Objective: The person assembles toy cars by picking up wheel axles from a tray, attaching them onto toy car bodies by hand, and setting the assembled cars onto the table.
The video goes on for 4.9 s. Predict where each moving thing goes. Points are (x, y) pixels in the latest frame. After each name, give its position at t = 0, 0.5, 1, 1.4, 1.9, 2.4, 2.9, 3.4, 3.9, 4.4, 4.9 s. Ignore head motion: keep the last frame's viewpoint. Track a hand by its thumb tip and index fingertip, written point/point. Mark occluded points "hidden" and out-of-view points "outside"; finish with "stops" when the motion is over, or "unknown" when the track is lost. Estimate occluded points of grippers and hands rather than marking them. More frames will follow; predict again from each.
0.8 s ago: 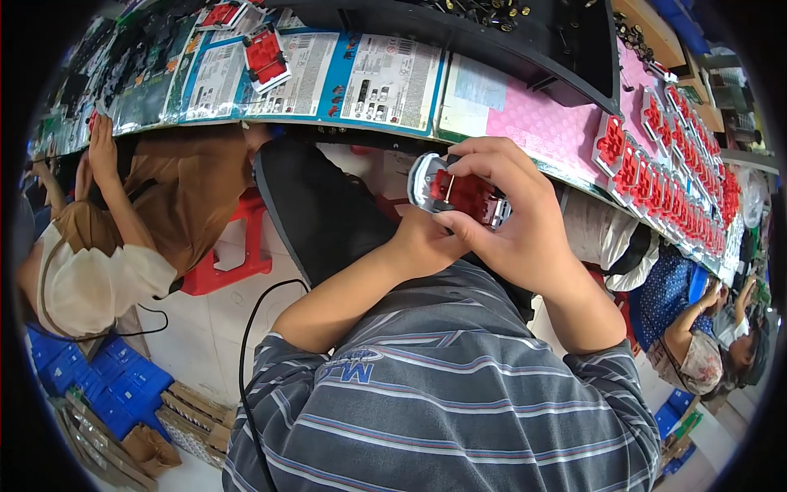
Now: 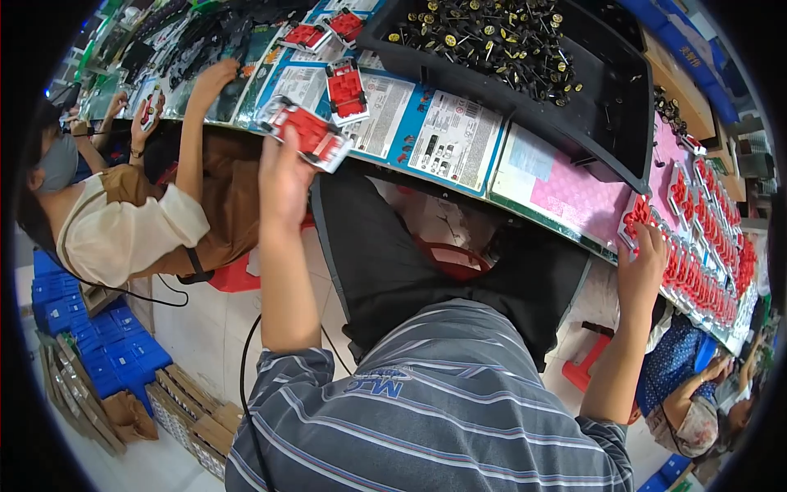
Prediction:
red and white toy car body: (305, 133) (293, 109) (304, 103) stops
red and white toy car body: (637, 221) (641, 218) (522, 262) (505, 261) (526, 236) (502, 243) (501, 232) (510, 223) (500, 230) (493, 234) (514, 248)
axle with black wheels: hidden (659, 148) (659, 148) (670, 161) (548, 260) (521, 263) (522, 254) (532, 244) (524, 253) (518, 256) (490, 248)
axle with black wheels: (607, 118) (607, 118) (607, 118) (607, 118) (607, 118) (607, 118) (614, 107) (547, 247) (532, 267) (532, 266) (501, 240)
left hand: (286, 124)/(297, 109) (279, 97)/(277, 110) (512, 232)/(524, 211) (489, 239)/(504, 219) (528, 251)/(508, 188) (500, 248)/(488, 196) (502, 240)/(489, 192) (509, 234)/(492, 181) (503, 251)/(485, 187) (499, 251)/(480, 190) (517, 292)/(517, 227)
right hand: (628, 245)/(639, 225) (628, 250)/(633, 250) (631, 222)/(639, 202) (660, 168)/(665, 165) (523, 286)/(551, 265) (622, 147)/(630, 125) (616, 126)/(617, 115) (539, 270)/(561, 251) (519, 291)/(545, 264) (522, 289)/(546, 260) (494, 265)/(523, 229)

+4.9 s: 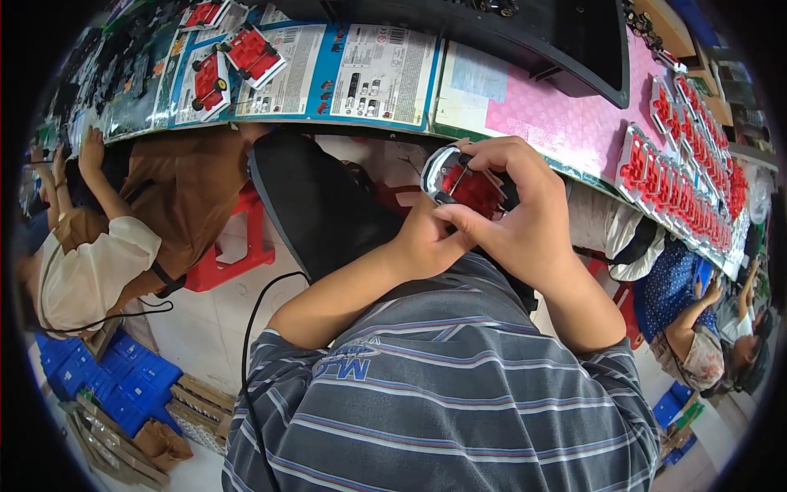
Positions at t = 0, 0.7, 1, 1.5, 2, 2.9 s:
red and white toy car body: (470, 189) (368, 160) (301, 130) (244, 123) (398, 159) (396, 168)
axle with black wheels: (441, 192) (389, 189) (325, 150) (263, 136) (306, 151) (423, 197)
axle with black wheels: (455, 181) (342, 127) (266, 109) (215, 107) (381, 125) (452, 209)
left hand: (487, 237)/(475, 161) (352, 159)/(360, 123) (279, 129)/(285, 97) (222, 116)/(230, 97) (400, 165)/(388, 118) (398, 175)/(381, 131)
right hand: (451, 212)/(479, 164) (542, 180)/(554, 160) (557, 172)/(565, 156) (630, 168)/(638, 162) (418, 208)/(451, 128) (424, 242)/(465, 170)

